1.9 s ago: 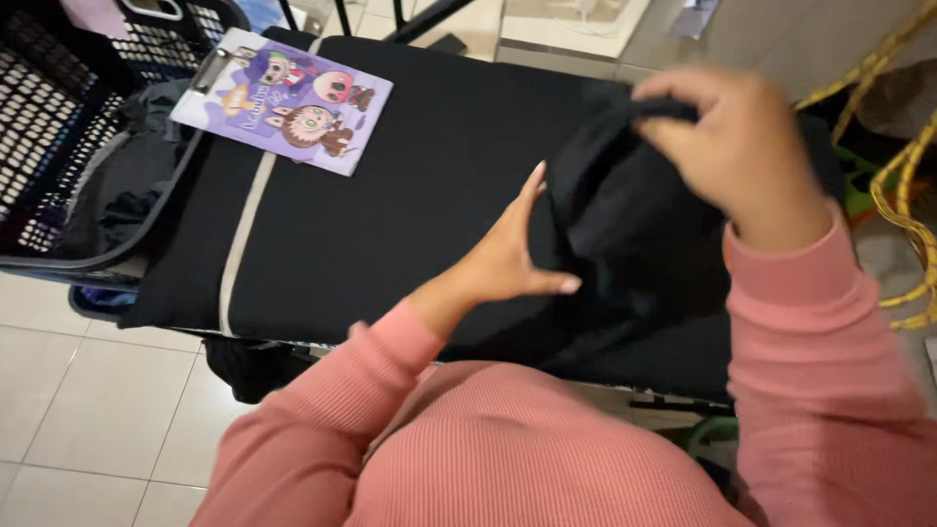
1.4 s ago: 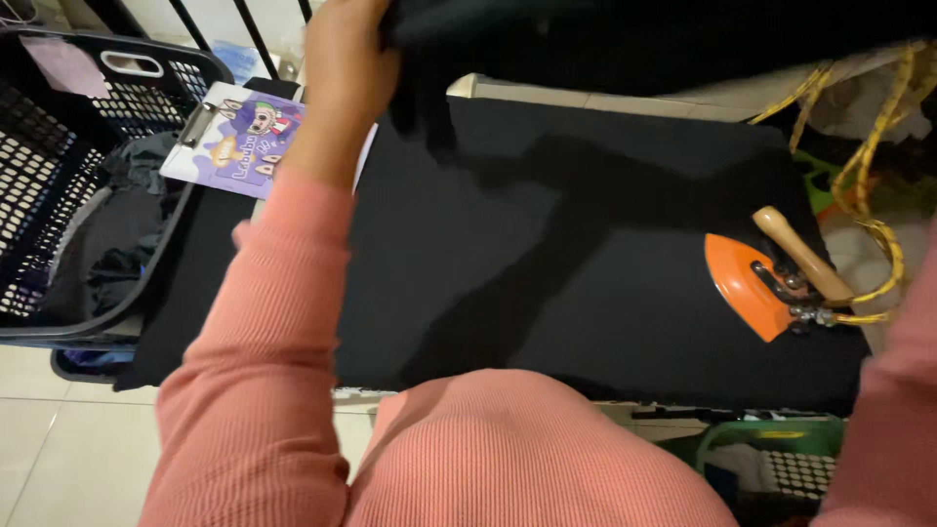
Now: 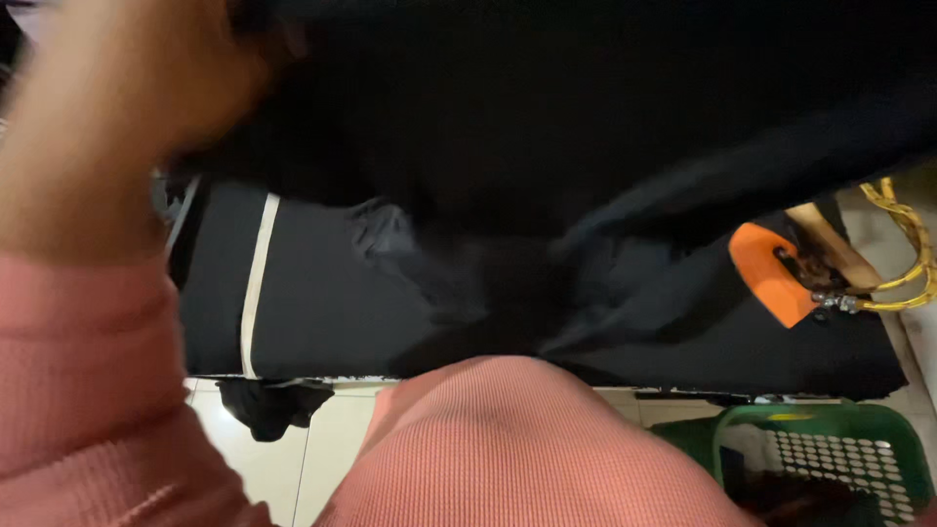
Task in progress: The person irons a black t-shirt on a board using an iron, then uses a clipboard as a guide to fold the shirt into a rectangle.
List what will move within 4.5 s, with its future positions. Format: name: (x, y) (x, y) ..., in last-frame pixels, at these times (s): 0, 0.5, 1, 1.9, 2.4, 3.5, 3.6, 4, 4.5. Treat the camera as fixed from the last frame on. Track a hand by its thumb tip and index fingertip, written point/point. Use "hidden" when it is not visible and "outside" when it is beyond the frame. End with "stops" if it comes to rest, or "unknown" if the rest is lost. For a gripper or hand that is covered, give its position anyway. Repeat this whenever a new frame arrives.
black t-shirt: (542, 132) (542, 202) (542, 267) (470, 317) (474, 343) (447, 292) (437, 289) (426, 297) (399, 299)
orange iron with wooden handle: (786, 271) (786, 271) (786, 271) (786, 271) (786, 271) (786, 271) (774, 268) (781, 280) (622, 229)

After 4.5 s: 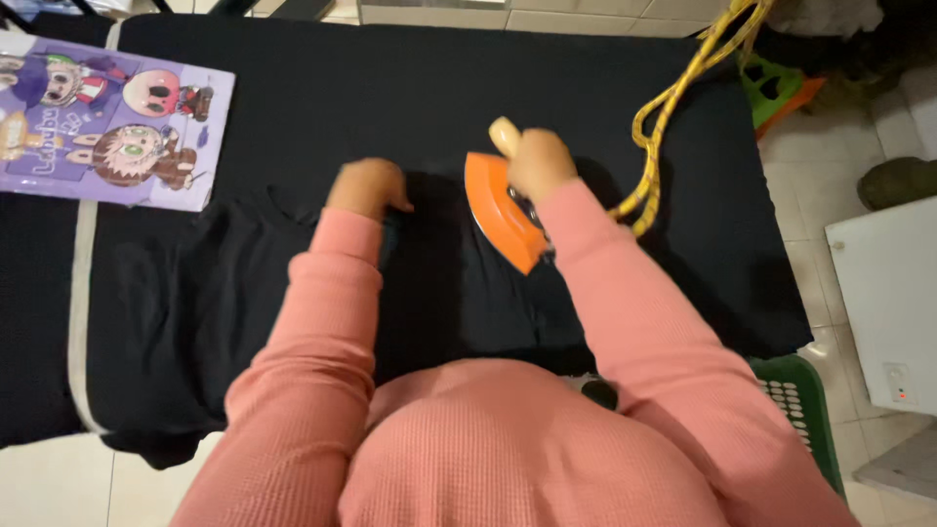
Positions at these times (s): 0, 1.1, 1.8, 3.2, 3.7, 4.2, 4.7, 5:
black t-shirt: (271, 307) (323, 318) (358, 319) (519, 291) (522, 293) (491, 308) (437, 333) (437, 333)
orange iron with wooden handle: (512, 205) (425, 213) (641, 194) (673, 183) (638, 199) (473, 223) (365, 232) (323, 316)
left hand: (418, 205)/(397, 192) (208, 218)/(182, 214) (180, 278)/(161, 297) (310, 207)/(289, 187) (328, 255)/(335, 221) (308, 257)/(301, 216) (305, 331)/(259, 269) (167, 362)/(79, 327)
right hand: (515, 177)/(526, 173) (427, 176)/(434, 170) (649, 151)/(660, 123) (698, 174)/(709, 158) (640, 183)/(647, 179) (491, 197)/(486, 186) (378, 207)/(372, 194) (336, 286)/(323, 273)

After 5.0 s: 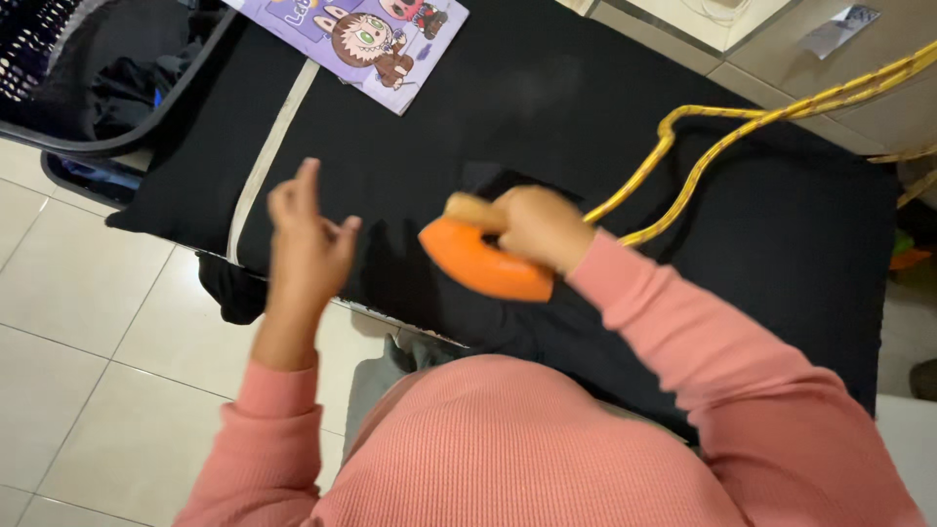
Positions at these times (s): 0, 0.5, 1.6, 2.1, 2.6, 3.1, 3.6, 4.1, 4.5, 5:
black t-shirt: (564, 322) (564, 322) (716, 369) (776, 319) (880, 233) (609, 193) (608, 180) (599, 214) (593, 219) (593, 220)
orange iron with wooden handle: (486, 253) (571, 154) (869, 280) (869, 280) (869, 280) (869, 280) (869, 280) (869, 280) (869, 280) (877, 280)
left hand: (356, 230)/(317, 166) (401, 210)/(389, 163) (685, 205)/(687, 202) unknown
right hand: (510, 233)/(496, 217) (589, 126)/(592, 135) (903, 509)/(898, 521) unknown

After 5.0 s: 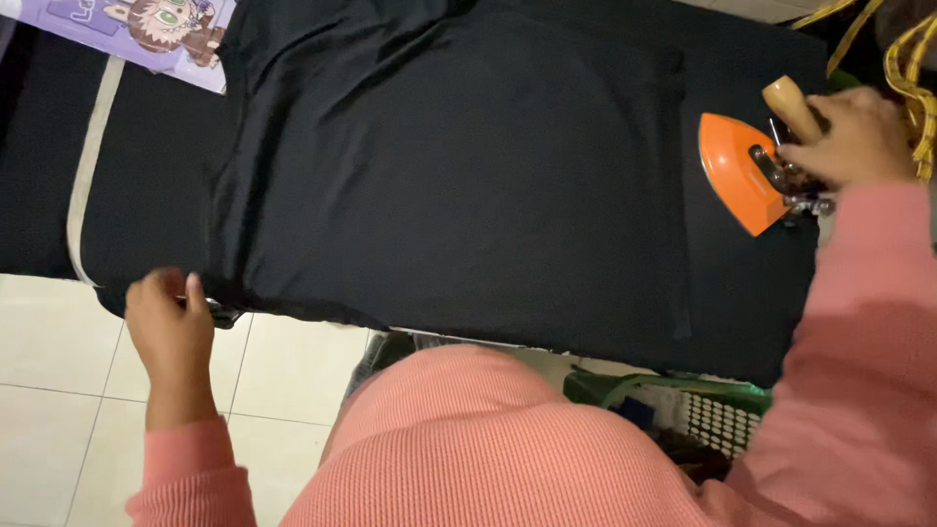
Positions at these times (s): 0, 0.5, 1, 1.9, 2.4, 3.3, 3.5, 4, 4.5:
black t-shirt: (454, 168) (451, 170) (419, 178) (410, 159) (410, 159) (442, 183) (417, 205) (407, 199) (458, 198)
orange iron with wooden handle: (757, 167) (723, 212) (565, 210) (241, 217) (603, 271) (748, 207) stops
left hand: (192, 280)/(183, 280) (224, 204)/(198, 170) (186, 211)/(185, 181) (2, 208)/outside (126, 257)/(127, 245) (166, 251)/(159, 251) (129, 291)/(121, 286) (155, 129)/(129, 118) (294, 0)/outside
right hand: (779, 151)/(810, 96) (750, 195)/(752, 183) (568, 182)/(580, 184) (210, 193)/(214, 185) (609, 259)/(625, 254) (663, 302)/(688, 305) (659, 352)/(675, 353) (656, 254)/(660, 257) (650, 77)/(659, 92)

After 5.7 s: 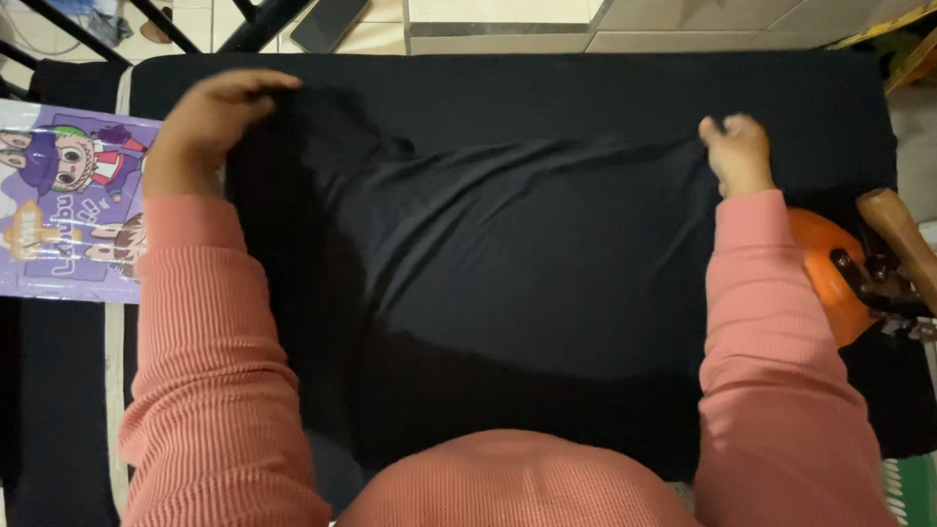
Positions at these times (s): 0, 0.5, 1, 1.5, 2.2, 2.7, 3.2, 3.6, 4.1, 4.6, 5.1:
black t-shirt: (498, 293) (480, 281) (476, 291) (474, 321) (471, 337) (503, 293) (494, 302) (495, 301) (504, 307) (514, 303) (527, 355)
purple cartoon clipboard: (66, 202) (66, 202) (66, 202) (66, 202) (66, 202) (66, 202) (40, 237) (149, 235) stops
left hand: (272, 108)/(295, 83) (225, 95)/(219, 27) (160, 269)/(139, 270) (213, 489)/(201, 487) (190, 513)/(180, 511) (185, 508)/(145, 496) (136, 330)/(117, 320) (291, 238)/(262, 245) (291, 380)/(260, 366) (297, 490)/(280, 500) (269, 510)/(275, 505)
right hand: (705, 119)/(726, 119) (733, 104)/(733, 117) (779, 289)/(777, 300) (768, 415)/(771, 422) (777, 447)/(792, 456) (747, 492)/(754, 500) (754, 521)/(759, 503) (847, 387)/(841, 387) (777, 448)/(785, 442) outside/(732, 501) outside

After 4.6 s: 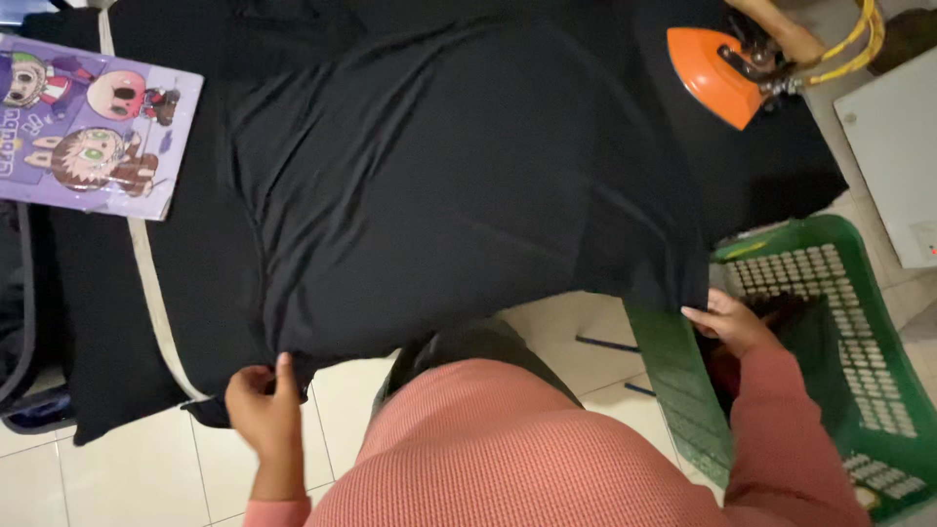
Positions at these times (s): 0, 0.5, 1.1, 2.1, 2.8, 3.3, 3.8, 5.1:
black t-shirt: (454, 176) (473, 211) (476, 221) (472, 196) (470, 191) (487, 199) (470, 197) (433, 216)
orange iron with wooden handle: (732, 67) (732, 67) (732, 67) (732, 67) (732, 67) (735, 66) (637, 59) (319, 188)
left hand: (283, 358)/(270, 375) (258, 375)/(264, 376) (270, 386)/(262, 389) (234, 119)/(212, 125) (203, 52)/(205, 63) (225, 66)/(222, 74) (252, 108)/(230, 89) (212, 253)/(205, 249)
right hand: (685, 309)/(683, 290) (751, 307)/(767, 321) (730, 321)/(740, 327) (670, 132)/(677, 131) (590, 7)/(604, 24) (749, 28)/(759, 20) (648, 31)/(658, 49) (311, 157)/(312, 145)

